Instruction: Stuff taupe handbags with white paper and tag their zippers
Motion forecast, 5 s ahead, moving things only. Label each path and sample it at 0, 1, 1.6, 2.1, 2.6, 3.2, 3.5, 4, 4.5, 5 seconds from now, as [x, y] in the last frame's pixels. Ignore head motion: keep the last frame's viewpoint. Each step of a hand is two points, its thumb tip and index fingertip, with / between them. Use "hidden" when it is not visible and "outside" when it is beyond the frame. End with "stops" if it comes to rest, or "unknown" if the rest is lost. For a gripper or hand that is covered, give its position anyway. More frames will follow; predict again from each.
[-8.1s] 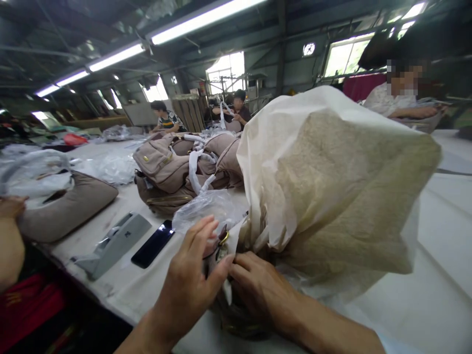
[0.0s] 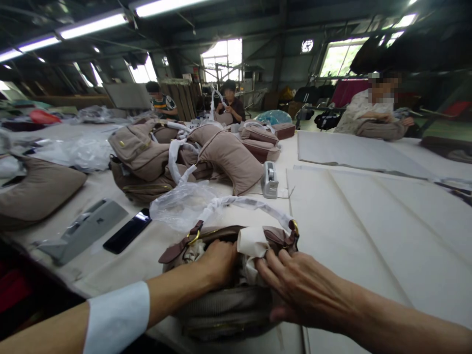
taupe handbag with wrapped handle: [229, 290] [233, 297] [233, 293] [232, 286] [229, 293] [217, 289] [221, 291] [221, 290] [229, 292] [239, 288]
white stuffing paper sheet: [243, 254] [240, 273] [231, 268] [239, 265] [238, 270] [195, 262] [198, 262] [201, 268] [194, 266] [178, 238]
left hand: [236, 270]/[241, 257] [210, 275]/[217, 263] [182, 285]/[179, 284] [204, 265]/[212, 256] [201, 267]/[212, 268] [264, 271]/[270, 269] [279, 282]/[277, 279] [287, 263]/[283, 271] [266, 264]/[262, 275] [203, 258]/[205, 260]
right hand: [272, 319]/[262, 268] [278, 279]/[285, 288] [285, 278]/[289, 288] [283, 287]/[275, 286] [277, 288]/[285, 300] [290, 256]/[289, 235] [292, 252]/[287, 246] [290, 254]/[287, 245] [288, 257]/[293, 247] [287, 261]/[289, 249]

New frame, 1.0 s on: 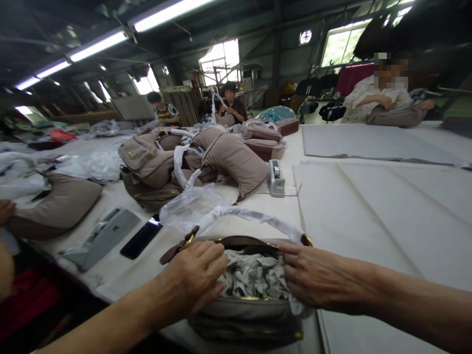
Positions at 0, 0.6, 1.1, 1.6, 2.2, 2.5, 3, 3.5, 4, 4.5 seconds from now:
taupe handbag with wrapped handle: [243, 300] [245, 293] [240, 287] [234, 296] [227, 292] [235, 295] [235, 293] [241, 294] [249, 289] [227, 274]
white stuffing paper sheet: [249, 275] [241, 271] [248, 267] [248, 272] [204, 266] [207, 266] [210, 271] [204, 269] [186, 242] hidden
left hand: [220, 278]/[226, 266] [193, 289]/[190, 287] [213, 268]/[221, 258] [210, 270]/[222, 270] [274, 273]/[279, 270] [290, 283]/[288, 281] [296, 264]/[293, 273] [275, 265]/[272, 277] [212, 261]/[214, 263] [194, 237]/[195, 238]
right hand: [289, 281]/[297, 290] [296, 279]/[301, 289] [294, 289]/[286, 287] [289, 290]/[297, 302] [300, 257]/[298, 235] [301, 252]/[296, 246] [299, 255]/[296, 245] [298, 257]/[302, 247] [297, 261]/[298, 249] [271, 283]/[270, 291]

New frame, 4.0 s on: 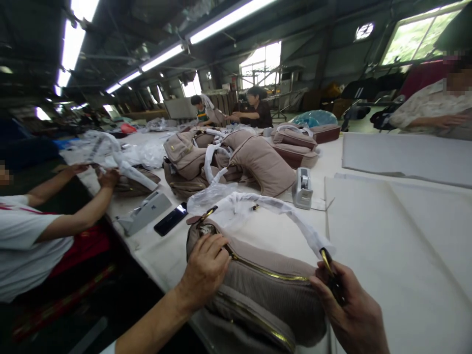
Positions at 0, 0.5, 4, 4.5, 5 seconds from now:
taupe handbag with wrapped handle: [258, 293] [238, 271] [289, 143] stops
left hand: [226, 255]/[228, 257] [214, 228]/[214, 229] unknown
right hand: [314, 278]/[317, 266] [282, 291]/[279, 300] unknown

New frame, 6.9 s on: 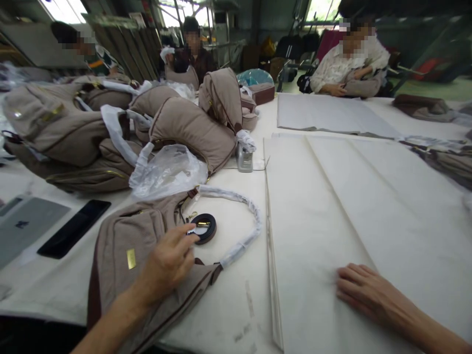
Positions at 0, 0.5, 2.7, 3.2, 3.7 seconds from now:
white stuffing paper sheet: [365, 231] [361, 240] [245, 231] [229, 235] [216, 239]
white stuffing paper sheet: hidden hidden [409, 249] [389, 241] [365, 233]
left hand: [190, 248]/[199, 239] [369, 333]/[341, 277] unknown
right hand: [339, 296]/[344, 299] [345, 271]/[351, 277] [268, 267]/[255, 260] [300, 267]/[294, 266] [298, 273]/[299, 275]

